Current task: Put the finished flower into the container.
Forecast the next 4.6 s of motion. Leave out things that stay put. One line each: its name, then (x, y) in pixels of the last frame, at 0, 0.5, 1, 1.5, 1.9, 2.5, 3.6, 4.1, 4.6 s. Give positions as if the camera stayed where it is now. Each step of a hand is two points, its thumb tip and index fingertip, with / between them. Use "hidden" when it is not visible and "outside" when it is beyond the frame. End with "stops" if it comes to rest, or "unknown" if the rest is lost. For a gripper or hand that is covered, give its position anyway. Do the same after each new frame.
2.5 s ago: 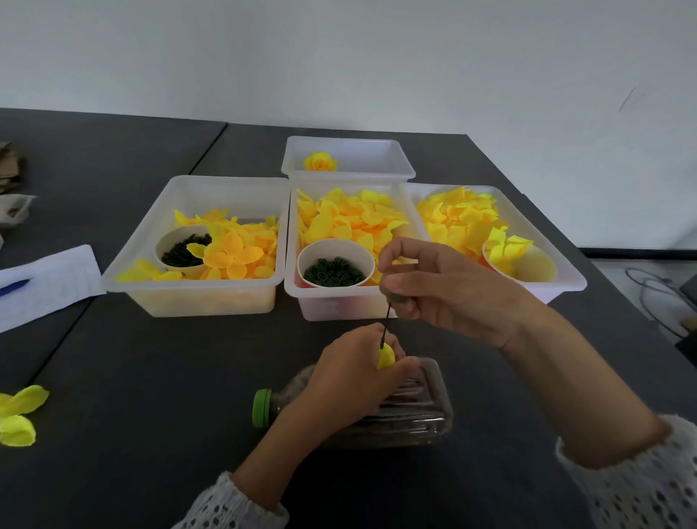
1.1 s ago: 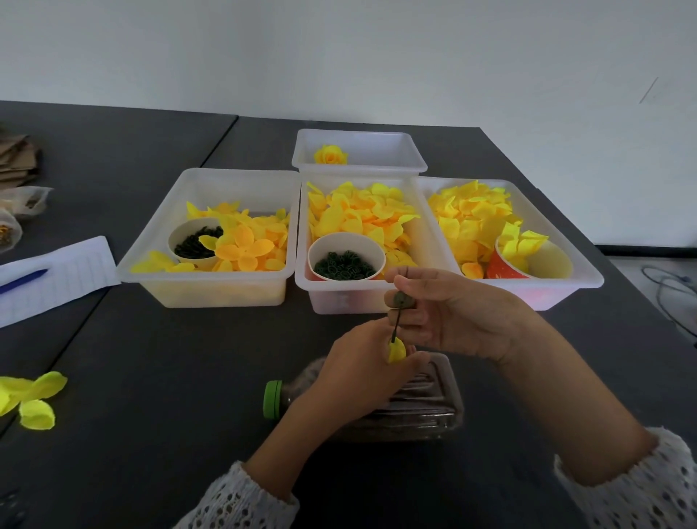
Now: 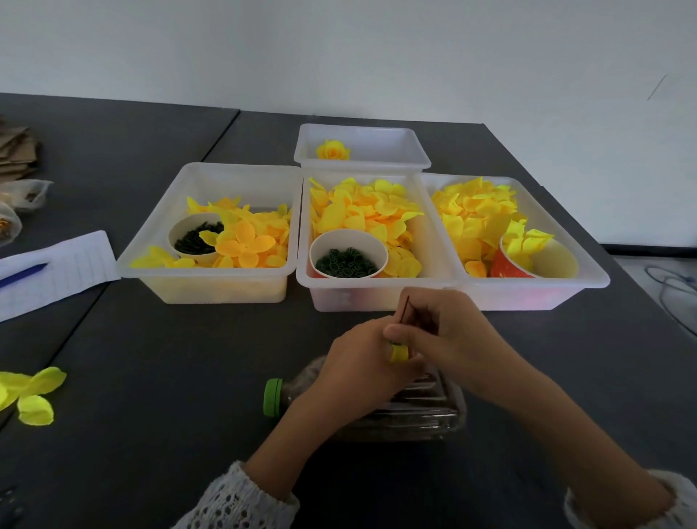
yellow rounded petal layer: hidden hidden hidden (418, 209) (421, 253) (400, 306) (410, 295) (409, 290) (401, 292)
left hand: (433, 356)/(427, 328) (434, 363)/(436, 346) (428, 367)/(411, 345) (437, 368)/(416, 286) (396, 258)/(402, 267) (369, 302)/(372, 334) (377, 290)/(399, 308) (371, 288)/(385, 306) (365, 287)/(392, 297)
right hand: (382, 333)/(396, 339) (379, 341)/(389, 345) (417, 218)/(406, 203) (428, 195)/(436, 202) (433, 222)/(408, 232) (418, 278)/(396, 299) (433, 260)/(409, 282) (439, 256)/(414, 277) (433, 267)/(426, 298)

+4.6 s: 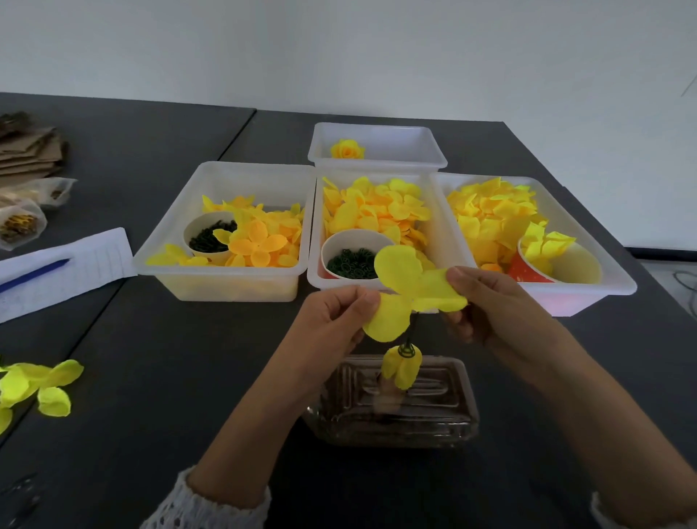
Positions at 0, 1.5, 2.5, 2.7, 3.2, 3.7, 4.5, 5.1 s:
yellow rounded petal layer: (413, 296) (406, 347) (411, 353) (413, 386) stops
yellow rounded petal layer: hidden hidden (393, 217) (416, 224) (429, 226) (423, 295) (422, 308) (405, 353)
left hand: (376, 290)/(404, 301) (376, 327)/(376, 343) (448, 374)/(439, 331) (438, 357)/(428, 279) (354, 238)/(379, 269) (377, 296)/(381, 338) (402, 325)/(404, 365) (392, 371)/(384, 396)
right hand: (447, 271)/(439, 303) (430, 325)/(440, 357) (402, 215)/(413, 226) (434, 201)/(440, 216) (451, 194)/(438, 217) (440, 257)/(424, 285) (418, 261)/(405, 290) (402, 313)/(417, 339)

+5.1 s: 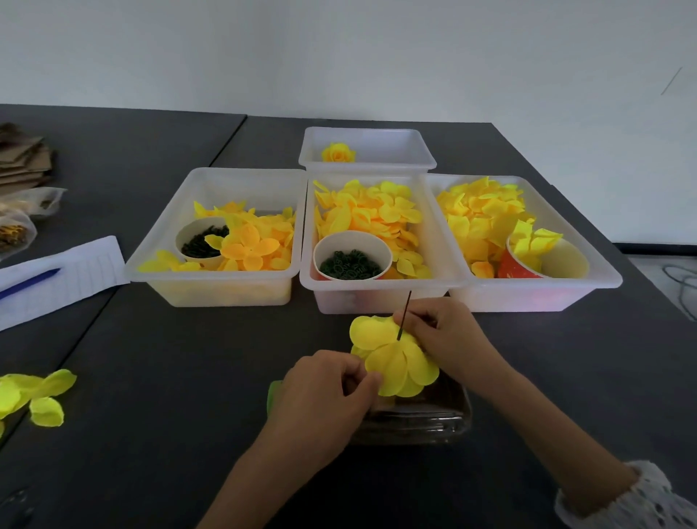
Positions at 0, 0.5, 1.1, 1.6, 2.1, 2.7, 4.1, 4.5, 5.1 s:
yellow rounded petal layer: (395, 351) (404, 342) (414, 353) (398, 359) stops
yellow pointed petal layer: hidden hidden (533, 250) (536, 248) (539, 240) (550, 293) (412, 288) (418, 304) (404, 302)
left hand: (384, 370)/(377, 395) (350, 297)/(343, 313) (423, 335)/(424, 340) (403, 329)/(405, 285) (396, 261)/(407, 223) (470, 242)/(477, 257) (359, 292)/(386, 306) (390, 326)/(380, 310) (376, 325)/(379, 325)
right hand: (393, 313)/(408, 338) (493, 249)/(485, 270) (514, 232)/(512, 227) (531, 243)/(525, 240) (551, 219)/(551, 222) (566, 257)/(524, 254) (450, 239)/(446, 295) (439, 250)/(423, 280) (426, 252)/(432, 292)

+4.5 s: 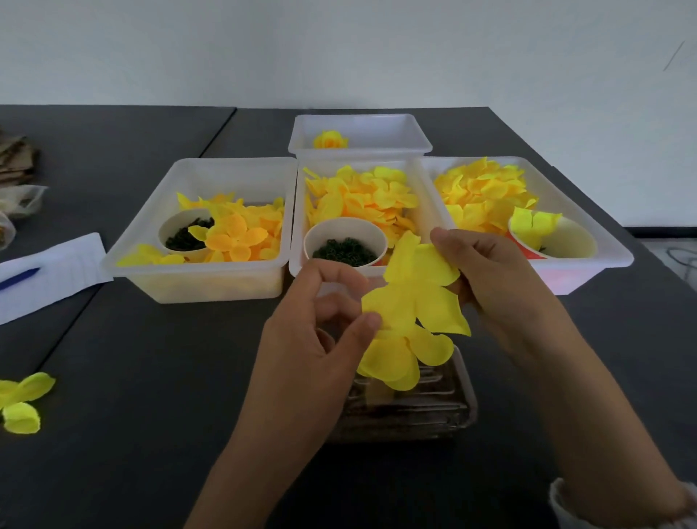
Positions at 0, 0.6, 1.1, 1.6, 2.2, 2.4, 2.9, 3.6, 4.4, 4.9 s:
yellow pointed petal layer: (415, 285) (400, 283) (404, 285) (409, 283) (401, 310) (397, 323) (392, 336) (388, 342) stops
yellow pointed petal layer: hidden hidden hidden hidden hidden hidden hidden hidden (459, 214) (409, 270)
left hand: (384, 310)/(372, 292) (368, 309)/(371, 309) (373, 314)/(380, 308) (377, 305)/(386, 302) (360, 320)/(368, 316) (362, 330)/(356, 316) (359, 336)/(352, 333) (322, 290)/(326, 291) (358, 266)/(382, 300) (396, 291)/(407, 332)
right hand: (437, 225)/(421, 262) (423, 228)/(431, 274) (423, 235)/(419, 271) (426, 230)/(424, 269) (427, 264)/(448, 307) (418, 282)/(433, 316) (408, 303)/(427, 335) (448, 224)/(444, 209) (462, 167)/(506, 180) (417, 217)/(445, 259)

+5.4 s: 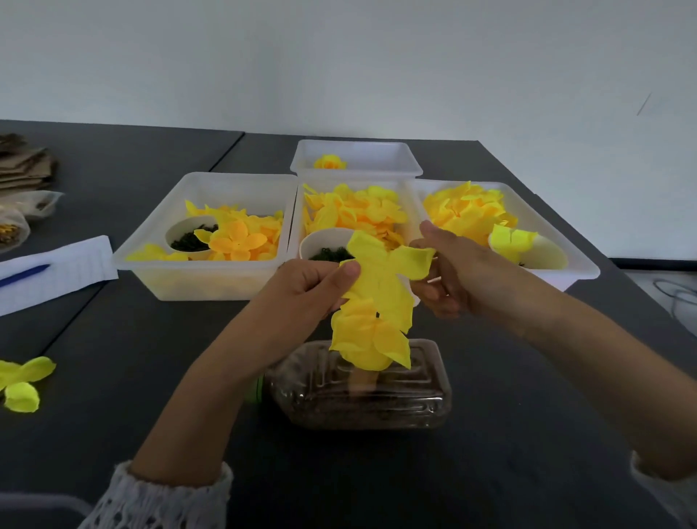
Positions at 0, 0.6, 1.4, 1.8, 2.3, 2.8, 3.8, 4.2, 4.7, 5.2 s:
yellow pointed petal layer: (386, 269) (378, 276) (394, 263) (385, 281) (388, 285) (386, 286) (378, 326) (377, 337) stops
yellow pointed petal layer: (512, 241) (512, 241) (512, 241) (512, 241) (512, 241) (512, 241) (512, 241) (512, 241) (508, 242) (526, 182)
left hand: (355, 261)/(323, 306) (332, 259)/(320, 294) (342, 231)/(336, 269) (348, 253)/(333, 290) (353, 259)/(338, 299) (354, 262)/(338, 299) (346, 304)/(330, 336) (305, 263)/(309, 306) (302, 261)/(308, 295) (303, 253)/(309, 288)
right hand: (413, 228)/(412, 275) (405, 271)/(425, 307) (429, 259)/(429, 285) (417, 273)/(429, 308) (418, 280)/(423, 317) (415, 279)/(423, 317) (398, 319)/(419, 348) (522, 212)/(517, 205) (519, 240)/(527, 232) (563, 184)/(568, 187)

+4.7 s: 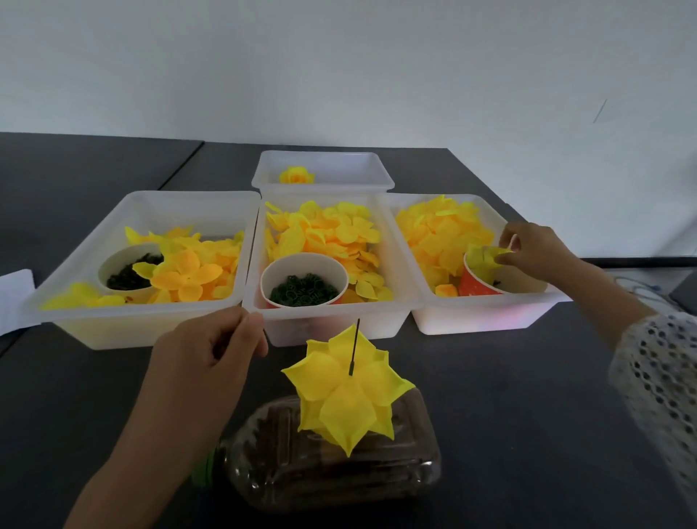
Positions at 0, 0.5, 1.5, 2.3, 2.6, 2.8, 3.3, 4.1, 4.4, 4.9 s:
yellow pointed petal layer: (486, 261) (507, 201) (331, 357) (341, 354) (344, 359) (344, 353) (345, 380) (341, 387) (344, 381) (345, 379)
left hand: (255, 312)/(263, 354) (255, 305)/(264, 348) (315, 293)/(297, 332) (304, 331)/(289, 398) (302, 330)/(291, 401) (299, 320)/(289, 392) (303, 349)/(281, 418) (304, 359)/(285, 422) stops
right hand: (496, 258)/(505, 250) (540, 202)/(547, 206) (363, 276)/(366, 334) (376, 299)/(399, 354) (385, 290)/(402, 336) (383, 279)/(406, 329) (373, 317)/(399, 365) (416, 349)/(413, 369) (384, 388)/(378, 392) (361, 371)/(363, 392)

